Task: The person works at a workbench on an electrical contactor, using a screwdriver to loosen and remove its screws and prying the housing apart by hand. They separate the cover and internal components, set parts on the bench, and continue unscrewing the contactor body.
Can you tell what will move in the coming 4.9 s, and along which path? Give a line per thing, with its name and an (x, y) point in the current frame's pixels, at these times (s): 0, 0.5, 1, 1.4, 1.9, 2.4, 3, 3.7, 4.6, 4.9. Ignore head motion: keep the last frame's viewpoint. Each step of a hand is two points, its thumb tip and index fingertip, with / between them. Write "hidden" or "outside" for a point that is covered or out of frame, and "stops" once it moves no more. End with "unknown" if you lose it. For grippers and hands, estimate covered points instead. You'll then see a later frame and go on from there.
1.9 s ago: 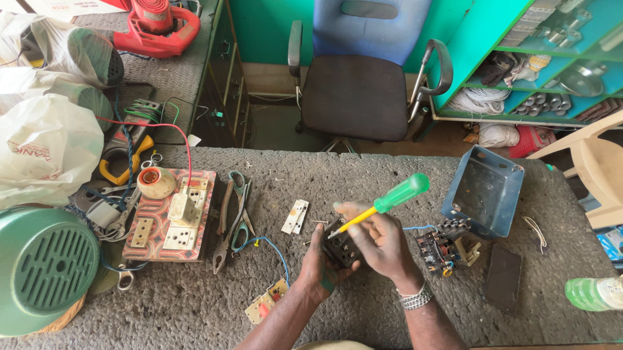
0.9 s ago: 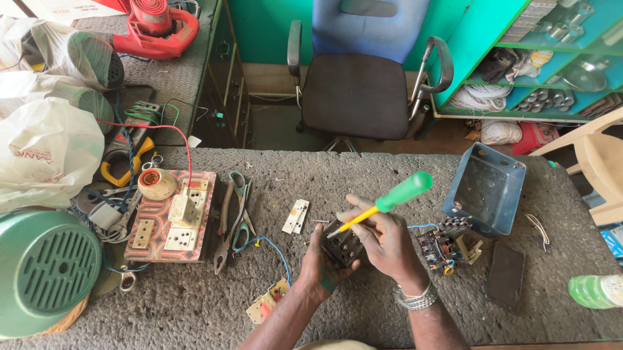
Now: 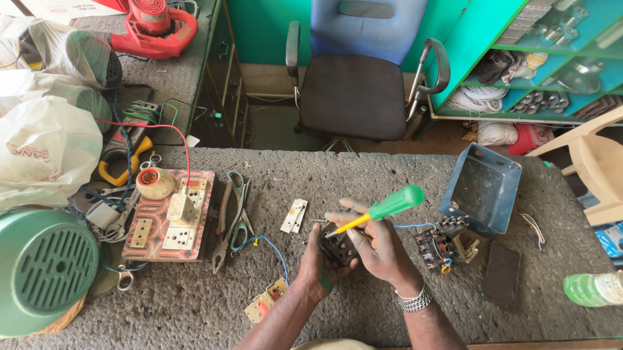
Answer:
green-handled screwdriver with yellow shaft: (373, 214) (408, 209) (410, 234) (400, 243) (397, 226) (400, 216) (399, 221) (398, 232) (394, 222) (399, 225)
right hand: (349, 230)/(340, 214) (370, 224)/(374, 201) (372, 243)/(380, 223) (365, 250)/(370, 234) (365, 237)/(367, 223) (370, 232)/(370, 217) (371, 235)/(370, 217) (370, 245)/(361, 227) (371, 237)/(366, 217) (369, 238)/(371, 213)

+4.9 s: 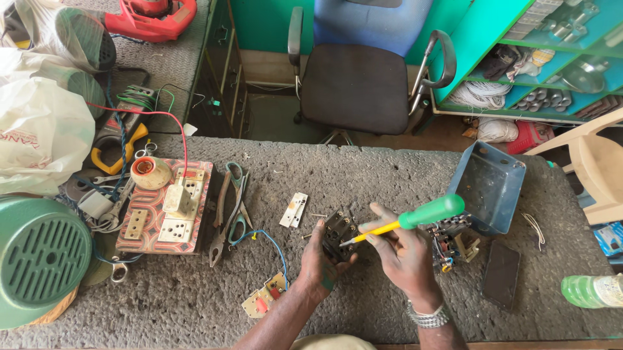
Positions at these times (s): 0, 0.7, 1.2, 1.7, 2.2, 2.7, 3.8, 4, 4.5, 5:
green-handled screwdriver with yellow shaft: (401, 223) (424, 239) (420, 242) (406, 267) (422, 301) (421, 314) (397, 236) (392, 226) stops
right hand: (370, 235)/(373, 209) (388, 248)/(399, 222) (385, 249)/(396, 232) (371, 263)/(381, 256) (378, 283)/(393, 282) (379, 292)/(391, 289) (363, 251)/(366, 233) (366, 239)/(371, 216) (370, 238)/(367, 218) (364, 241)/(366, 222)

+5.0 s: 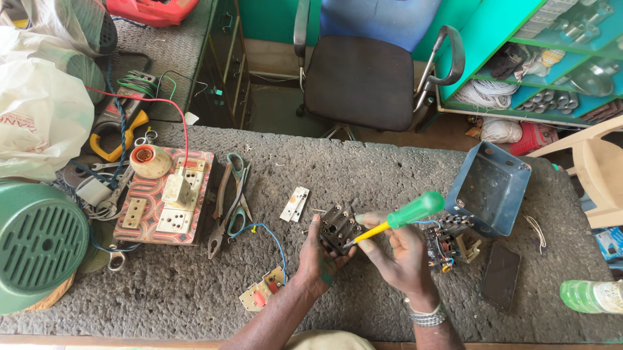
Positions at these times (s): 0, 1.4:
right hand: (366, 238)/(368, 219) (375, 231)/(377, 204)

